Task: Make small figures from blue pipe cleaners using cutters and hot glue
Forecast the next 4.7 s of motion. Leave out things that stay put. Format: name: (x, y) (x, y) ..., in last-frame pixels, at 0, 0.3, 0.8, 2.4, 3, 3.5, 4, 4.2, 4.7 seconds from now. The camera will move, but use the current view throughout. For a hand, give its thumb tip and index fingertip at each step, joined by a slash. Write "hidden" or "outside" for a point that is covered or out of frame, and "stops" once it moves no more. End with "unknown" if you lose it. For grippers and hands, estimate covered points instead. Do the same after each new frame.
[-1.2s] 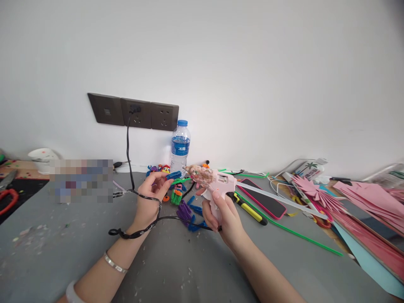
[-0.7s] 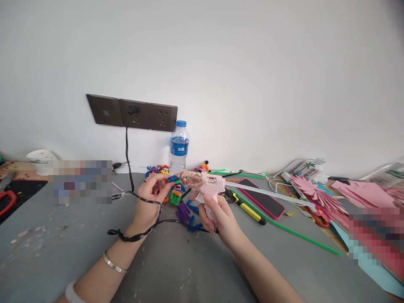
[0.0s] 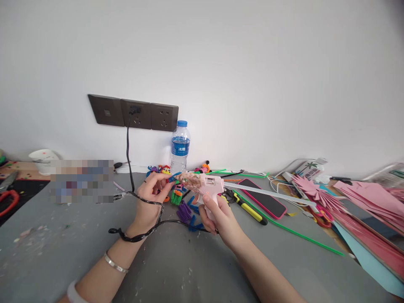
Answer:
pink hot glue gun: (204, 185) (202, 186) (206, 183) (238, 171) (230, 116) (55, 158) (45, 235) (36, 239) (39, 242)
small blue pipe cleaner piece: (174, 177) (174, 177) (174, 177) (175, 179) (198, 204) (203, 212) (210, 221) (212, 221) (213, 224)
black glue gun power cord: (129, 237) (129, 237) (129, 237) (129, 237) (129, 237) (129, 237) (129, 237) (129, 237) (105, 218)
left hand: (172, 182)/(171, 180) (171, 182)/(172, 180) (172, 181)/(170, 181) (175, 183)/(171, 183) (195, 206)/(193, 205) unknown
right hand: (203, 193)/(195, 205) (202, 195)/(193, 206) (205, 191)/(197, 202) (233, 179)/(225, 194) (229, 126)/(210, 142) (27, 185)/(72, 159) (41, 286)/(57, 233) (32, 291)/(51, 255) (103, 205)/(109, 199)

